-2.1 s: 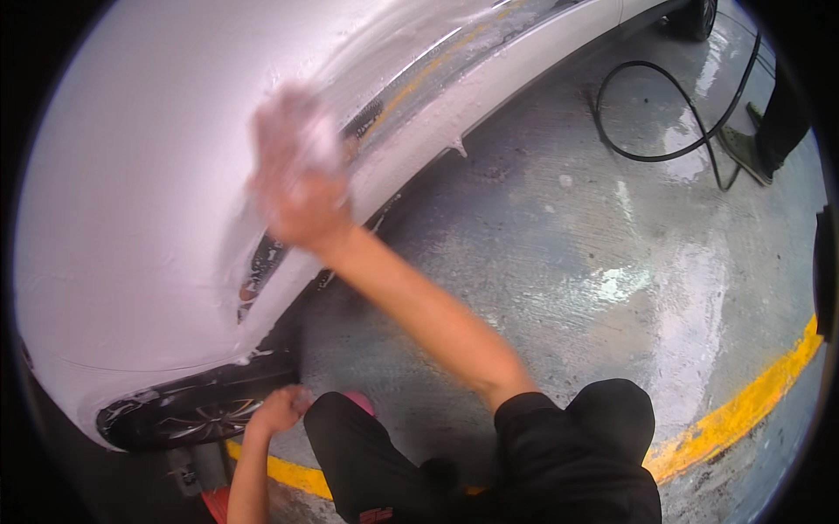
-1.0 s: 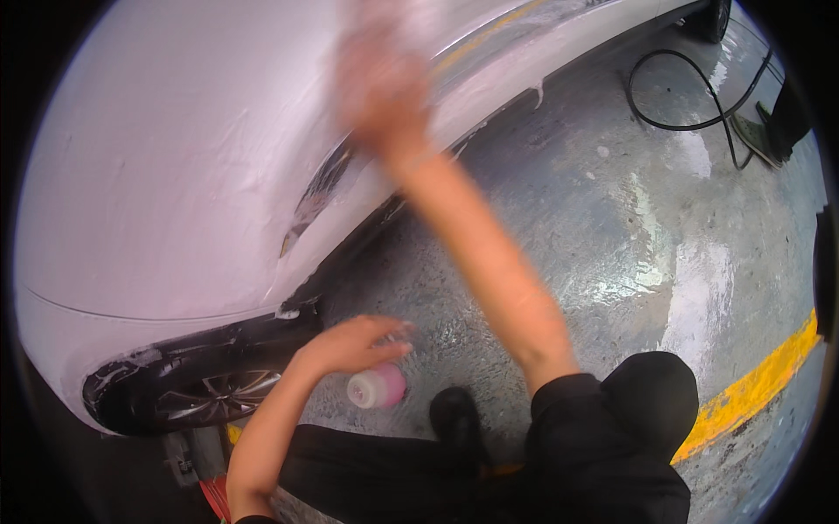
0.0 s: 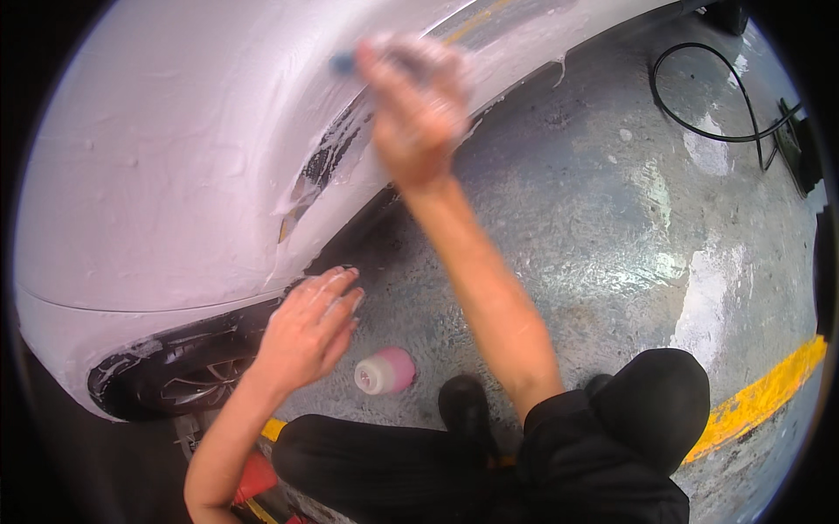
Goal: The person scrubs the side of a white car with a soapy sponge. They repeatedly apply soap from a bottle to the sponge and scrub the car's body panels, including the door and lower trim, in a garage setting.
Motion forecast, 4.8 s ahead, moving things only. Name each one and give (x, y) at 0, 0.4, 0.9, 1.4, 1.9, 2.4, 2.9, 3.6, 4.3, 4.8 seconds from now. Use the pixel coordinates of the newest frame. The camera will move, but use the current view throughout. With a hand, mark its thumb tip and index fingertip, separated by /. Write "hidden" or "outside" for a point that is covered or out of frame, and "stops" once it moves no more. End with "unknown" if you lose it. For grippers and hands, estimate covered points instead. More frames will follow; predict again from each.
small blue soapy sponge (clay pad): (357, 63) (363, 53) (360, 46) (319, 84) (281, 202) (302, 125) (284, 71) outside outside outside
left hand: (346, 324)/(357, 292) (399, 316)/(401, 289) (400, 319)/(402, 293) (404, 323)/(405, 299) (406, 333)/(407, 304) (413, 342)/(414, 312) (440, 330)/(437, 303) (479, 0)/outside (328, 122)/(324, 47) (333, 125)/(320, 48)
right hand: (360, 81)/(347, 55) (374, 67)/(365, 56) (384, 43)/(382, 32) (339, 91)/(319, 75) (305, 186)/(279, 193) (323, 143)/(292, 143) (283, 135)/(255, 120) outside outside outside

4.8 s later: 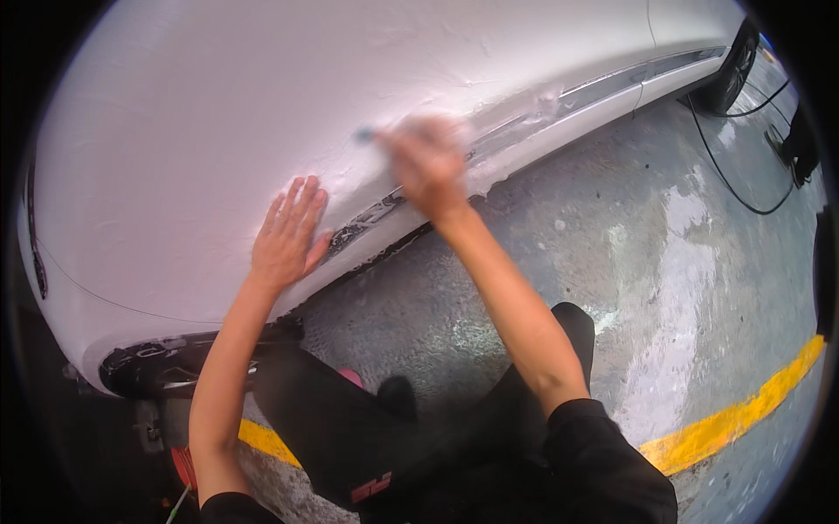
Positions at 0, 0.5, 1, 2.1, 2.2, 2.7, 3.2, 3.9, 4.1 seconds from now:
small blue soapy sponge (clay pad): (372, 136) (370, 157) (432, 136) (488, 110) (462, 132) (495, 85) (489, 74) (527, 55) (427, 109)
left hand: (324, 232)/(320, 188) (341, 218)/(328, 172) (350, 201)/(338, 152) stops
right hand: (387, 147)/(370, 137) (403, 149)/(398, 135) (452, 138)/(458, 126) (486, 120)/(494, 110) (460, 134)/(471, 124) (461, 111)/(467, 93) (492, 83)/(492, 70) (466, 115)/(466, 78) (457, 133)/(456, 95)

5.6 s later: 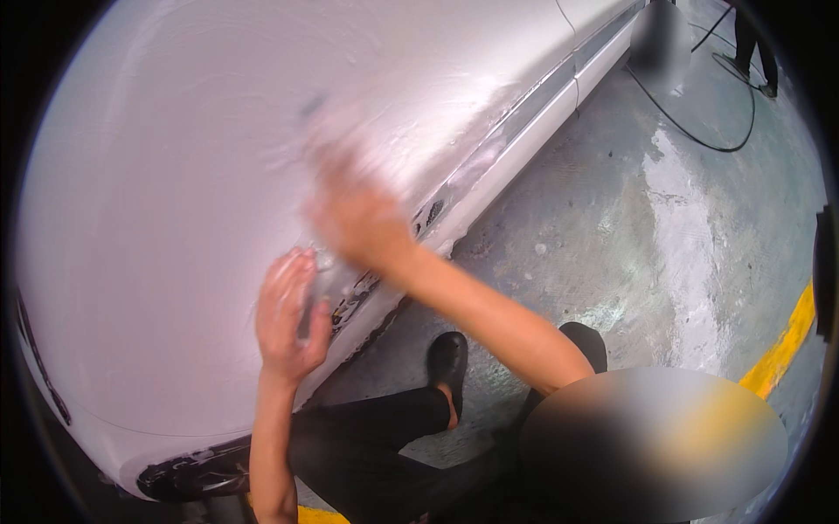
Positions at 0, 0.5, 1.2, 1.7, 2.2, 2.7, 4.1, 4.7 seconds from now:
small blue soapy sponge (clay pad): (319, 110) (340, 84) (265, 134) (214, 107) (171, 164) outside (169, 32) hidden
left hand: (317, 301)/(312, 258) (289, 302)/(246, 249) (279, 299)/(230, 243) (257, 311)/(200, 262) (250, 309)/(198, 261) (235, 308)/(185, 268) (233, 307)/(179, 269) (221, 298)/(160, 266)
right hand: (325, 183)/(345, 117) (315, 178)/(329, 112) (288, 203)/(290, 143) (248, 163)/(250, 98) (238, 168)/(215, 105) (336, 62)/(377, 8) (211, 88)/(195, 28) (156, 85)/(139, 24)

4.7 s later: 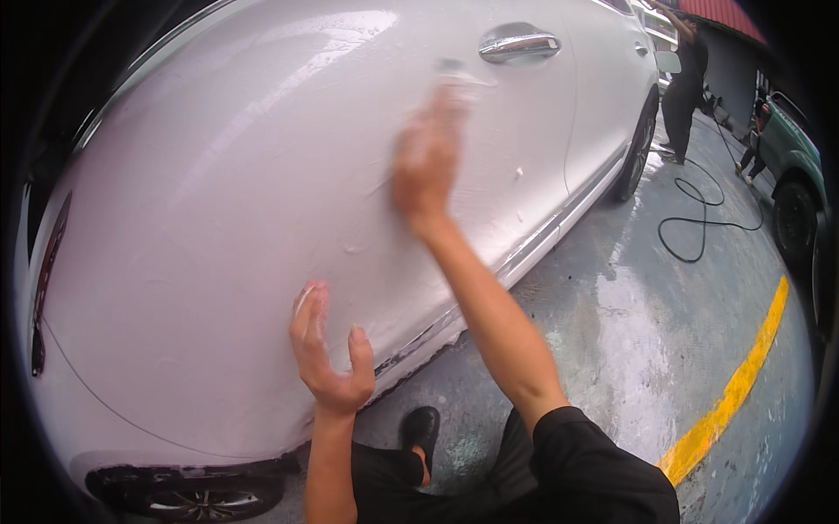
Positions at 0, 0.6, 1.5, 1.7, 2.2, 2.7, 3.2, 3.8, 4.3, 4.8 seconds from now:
small blue soapy sponge (clay pad): (450, 71) (282, 73) outside (158, 125) outside outside outside outside outside (242, 11)
left hand: (346, 330)/(321, 292) (316, 323)/(283, 290) (322, 310)/(284, 275) (276, 287)/(226, 251) (277, 42)/outside (327, 4)/outside (379, 273)/(410, 239) (350, 308)/(380, 256) (239, 47)/(229, 2) (166, 113)/(130, 83)
right hand: (349, 153)/(362, 90) (301, 134)/(300, 77) (323, 24)/outside (194, 149)/(178, 99) (342, 3)/outside (382, 18)/outside (383, 22)/outside outside outside (276, 30)/(233, 11)

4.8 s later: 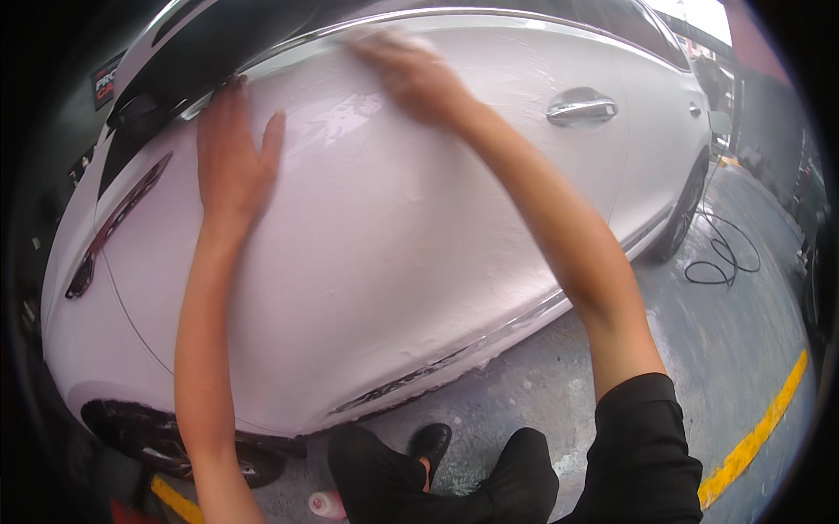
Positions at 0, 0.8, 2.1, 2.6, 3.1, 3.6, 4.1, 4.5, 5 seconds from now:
small blue soapy sponge (clay pad): (357, 39) (408, 17) (216, 103) (181, 118) (438, 42) (380, 34) (277, 67) (365, 35) (371, 103)
left hand: (282, 113)/(248, 75) (222, 145)/(186, 115) (167, 179)/(138, 157) (159, 173)/(144, 146) (261, 126)/(239, 81) (248, 125)/(234, 86) (222, 134)/(204, 102) (224, 134)/(208, 97) (267, 130)/(266, 74)
right hand: (385, 64)/(348, 38) (427, 44)/(404, 15) (229, 128)/(216, 103) (181, 169)/(175, 132) (394, 75)/(419, 36) (353, 84)/(367, 40) (298, 90)/(285, 64) (361, 76)/(370, 39) (413, 142)/(418, 99)

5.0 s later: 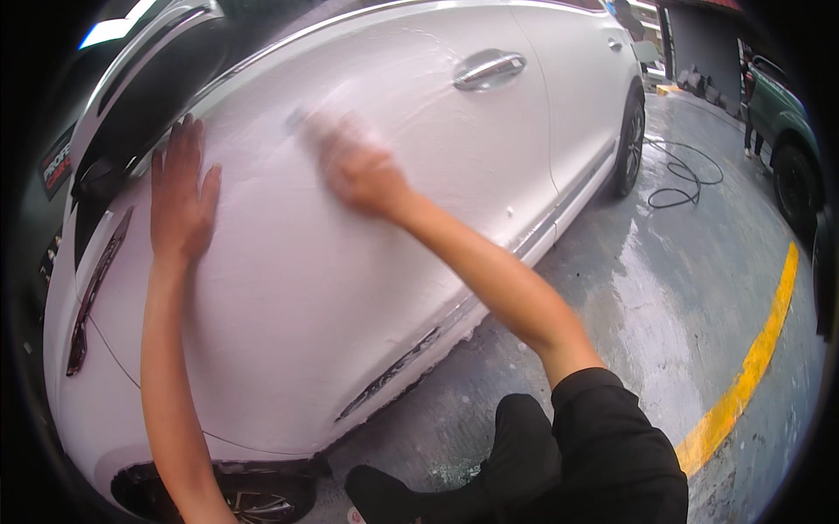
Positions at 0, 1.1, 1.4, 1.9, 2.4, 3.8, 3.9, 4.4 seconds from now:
small blue soapy sponge (clay pad): (300, 119) (480, 219) (505, 285) (452, 414) (443, 418) (446, 413) (449, 413) (457, 412)
left hand: (216, 166)/(204, 118) (439, 268)/(450, 235) (465, 405)/(469, 398) (436, 397)/(461, 400) (434, 408)/(437, 399) (439, 418)/(441, 414) (440, 418)/(441, 415) (449, 412)/(449, 415)
right hand: (344, 143)/(340, 105) (481, 216)/(486, 211) (506, 277)/(510, 262) (456, 410)/(450, 403) (443, 417)/(443, 411) (454, 415)/(451, 409) (454, 416)/(452, 410) (462, 412)/(456, 406)

